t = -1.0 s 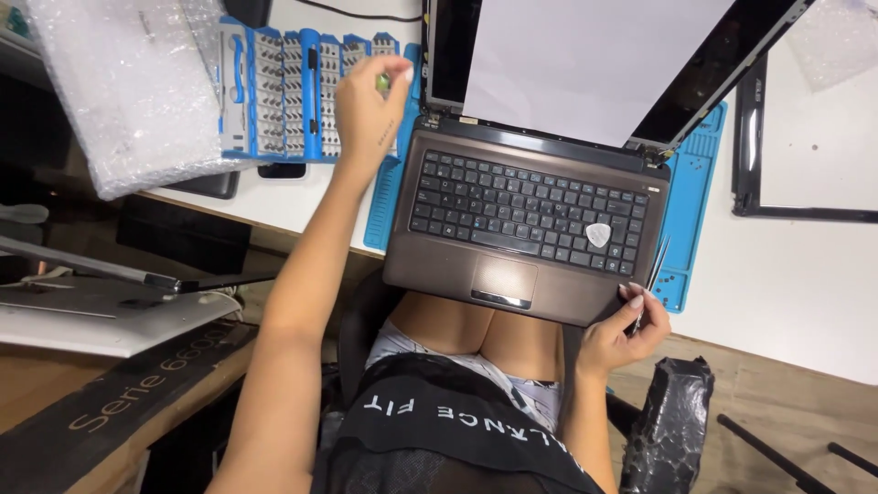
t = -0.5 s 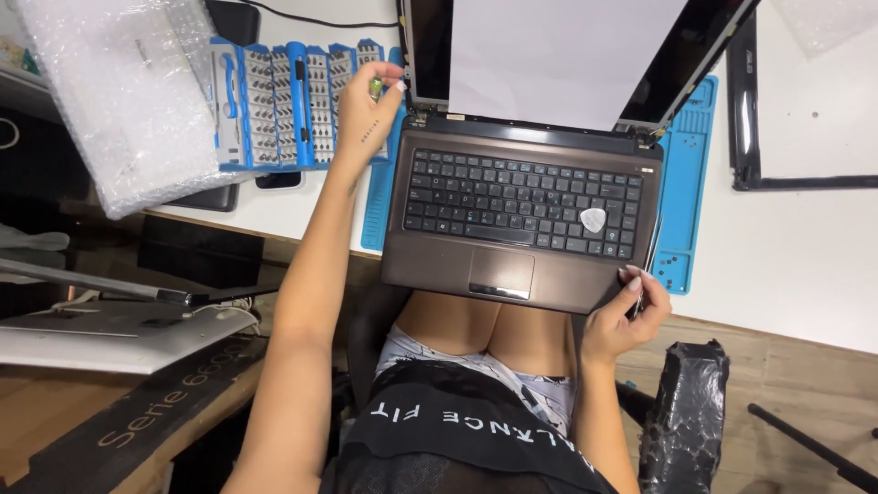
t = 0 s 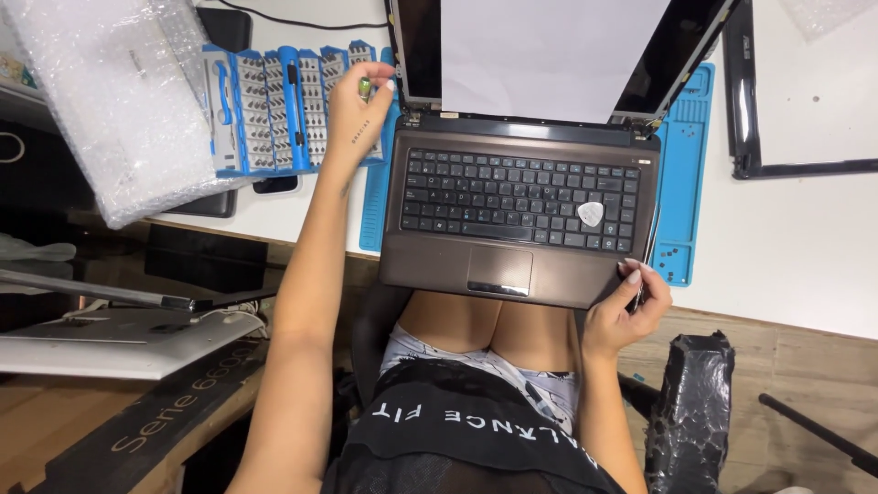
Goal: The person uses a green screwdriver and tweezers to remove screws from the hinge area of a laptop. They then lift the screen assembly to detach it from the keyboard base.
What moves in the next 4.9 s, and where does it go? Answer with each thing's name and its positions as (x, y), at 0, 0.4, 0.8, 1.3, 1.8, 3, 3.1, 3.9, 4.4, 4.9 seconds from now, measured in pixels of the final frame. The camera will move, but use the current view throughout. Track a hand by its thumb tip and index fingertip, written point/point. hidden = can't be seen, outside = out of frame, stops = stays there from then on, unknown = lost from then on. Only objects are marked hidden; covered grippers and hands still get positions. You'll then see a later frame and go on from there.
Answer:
green screwdriver: (365, 88) (386, 85) (389, 87) (384, 84) (383, 90) outside outside outside stops
left hand: (386, 86)/(393, 70) (387, 91)/(391, 77) (382, 93)/(389, 80) (377, 90)/(390, 80) (397, 97)/(395, 91) outside outside outside outside outside

